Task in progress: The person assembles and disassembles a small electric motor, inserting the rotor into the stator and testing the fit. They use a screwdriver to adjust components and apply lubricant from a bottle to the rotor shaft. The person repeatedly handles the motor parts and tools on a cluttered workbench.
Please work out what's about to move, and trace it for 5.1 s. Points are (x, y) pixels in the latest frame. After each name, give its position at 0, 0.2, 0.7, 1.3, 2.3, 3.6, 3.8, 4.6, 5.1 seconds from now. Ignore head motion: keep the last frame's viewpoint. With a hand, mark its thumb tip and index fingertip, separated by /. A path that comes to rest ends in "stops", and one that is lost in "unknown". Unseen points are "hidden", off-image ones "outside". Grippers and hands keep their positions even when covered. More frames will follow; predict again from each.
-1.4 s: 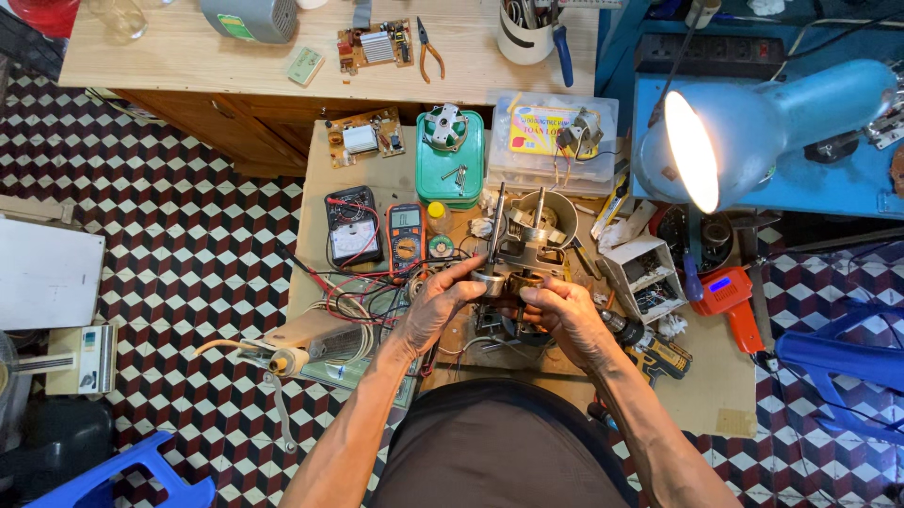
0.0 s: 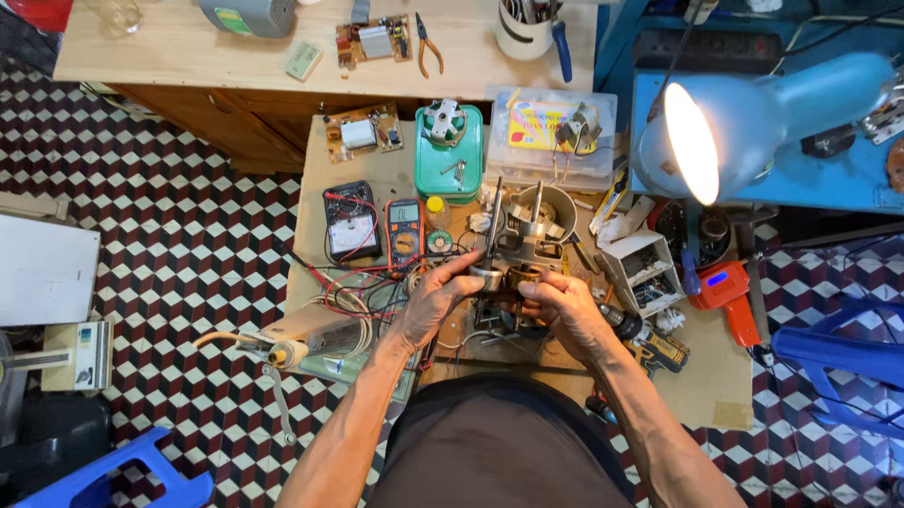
silver rotor with long shaft: (487, 271) (487, 272) (486, 277) (482, 280) (695, 455) (865, 387) (898, 368) (763, 327) (776, 330)
rotor with metal end bracket: (528, 253) (530, 253) (526, 257) (525, 260) outside outside outside outside outside
left hand: (475, 280)/(484, 254) (474, 280)/(483, 254) (474, 284)/(486, 257) (471, 288)/(481, 262) (687, 461)/(692, 435) (881, 388)/(845, 364) outside/(877, 347) (767, 332)/(735, 318) (784, 332)/(741, 321)
right hand: (527, 287)/(513, 282) (527, 288)/(516, 283) (526, 289)/(512, 284) (523, 294)/(509, 287) outside outside outside outside outside

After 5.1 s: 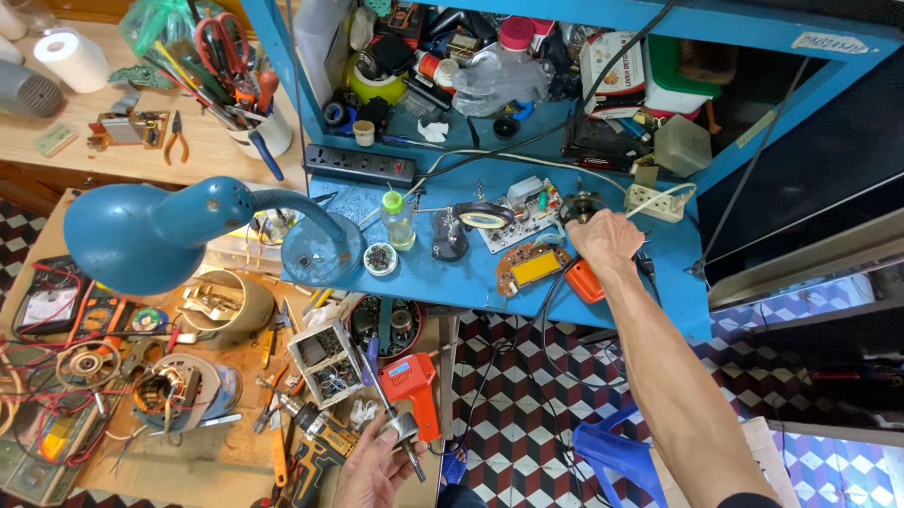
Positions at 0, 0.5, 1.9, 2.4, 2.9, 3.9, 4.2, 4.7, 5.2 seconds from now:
silver rotor with long shaft: (401, 428) (397, 467) outside outside outside outside outside outside outside
rotor with metal end bracket: (581, 207) (611, 215) stops
left hand: (388, 429)/(388, 417) (401, 477)/(396, 445) outside outside outside outside outside outside (474, 390)/(449, 378)
right hand: (572, 224)/(598, 229) (474, 440)/(470, 428) outside outside outside outside outside outside outside

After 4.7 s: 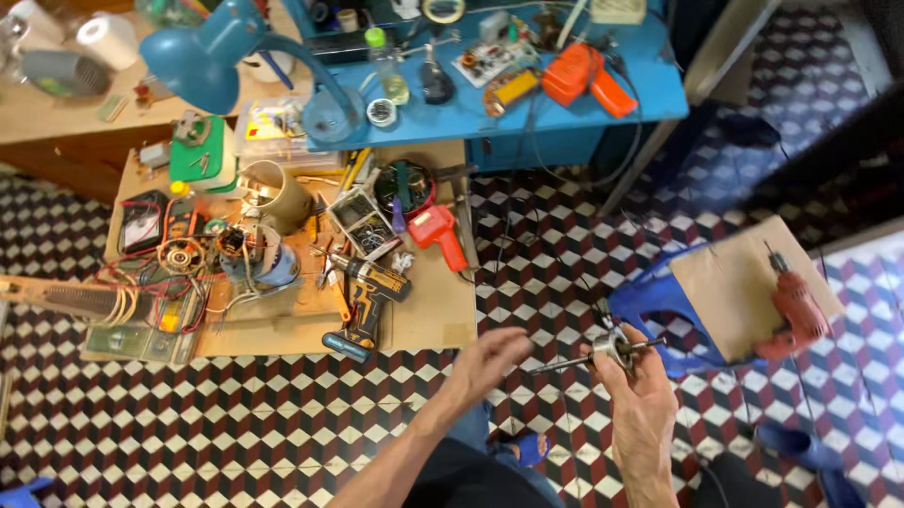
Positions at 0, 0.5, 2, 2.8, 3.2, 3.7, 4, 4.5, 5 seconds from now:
silver rotor with long shaft: (609, 350) (627, 378) (557, 379) (368, 380) (253, 360) (239, 302) (251, 299) (202, 274) (236, 282)
hammer with dark wooden handle: (463, 212) (458, 216) (384, 387) (248, 373) (260, 347) (267, 336) (274, 334) stops
left hand: (523, 346)/(525, 332) (480, 242)/(456, 239) (394, 438)/(380, 418) (261, 414)/(248, 396) (270, 386)/(259, 360) (268, 377)/(267, 346) (272, 373)/(273, 345) stops
right hand: (603, 356)/(621, 327) (620, 376)/(644, 360) (551, 381)/(563, 364) (362, 386)/(380, 360) (239, 367)/(266, 342) (227, 308)/(245, 286) (241, 303)/(255, 281) (201, 281)/(199, 267) (230, 286)/(239, 266)

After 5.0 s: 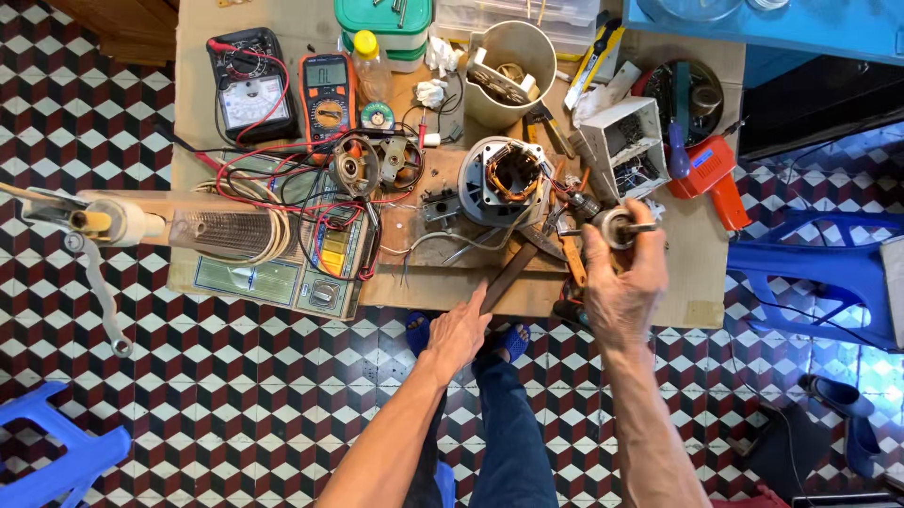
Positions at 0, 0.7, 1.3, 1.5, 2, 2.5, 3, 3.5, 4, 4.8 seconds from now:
silver rotor with long shaft: (617, 227) (638, 265) (635, 267) (629, 265) (632, 265) (852, 245) (646, 245) (620, 226) (696, 267) (760, 311)
left hand: (487, 317)/(480, 282) (487, 313)/(473, 279) (489, 314)/(478, 274) (491, 314)/(482, 278) (494, 310)/(485, 283) (490, 313)/(482, 288) (490, 309)/(480, 285) (489, 306)/(479, 283) (526, 320)/(513, 295) (669, 322)/(683, 295)
right hand: (591, 229)/(629, 202) (665, 265)/(638, 249) (640, 275)/(635, 251) (633, 273)/(635, 246) (622, 270)/(638, 243) (733, 250)/(778, 239) (623, 243)/(658, 216) (589, 227)/(620, 199) (700, 276)/(710, 229) (791, 326)/(741, 287)

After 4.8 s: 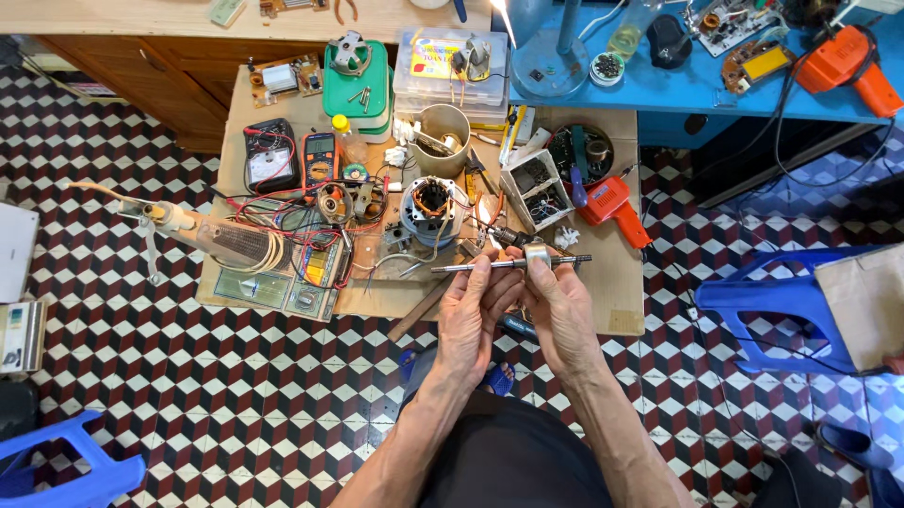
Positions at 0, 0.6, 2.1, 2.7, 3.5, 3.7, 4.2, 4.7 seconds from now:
silver rotor with long shaft: (535, 260) (498, 167) (481, 130) (483, 133) (504, 137) (507, 143) (524, 141) (496, 187)
left hand: (478, 267)/(495, 254) (449, 177)/(465, 175) (432, 123)/(453, 122) (435, 124)/(455, 120) (474, 126)/(484, 128) (489, 136)/(498, 144) (506, 155)/(515, 159) (484, 185)/(491, 187)
right hand: (540, 262)/(528, 248) (503, 182)/(503, 168) (503, 137)/(502, 129) (505, 143)/(505, 137) (499, 152)/(509, 129) (504, 152)/(517, 130) (521, 149)/(540, 120) (577, 235)/(583, 225)

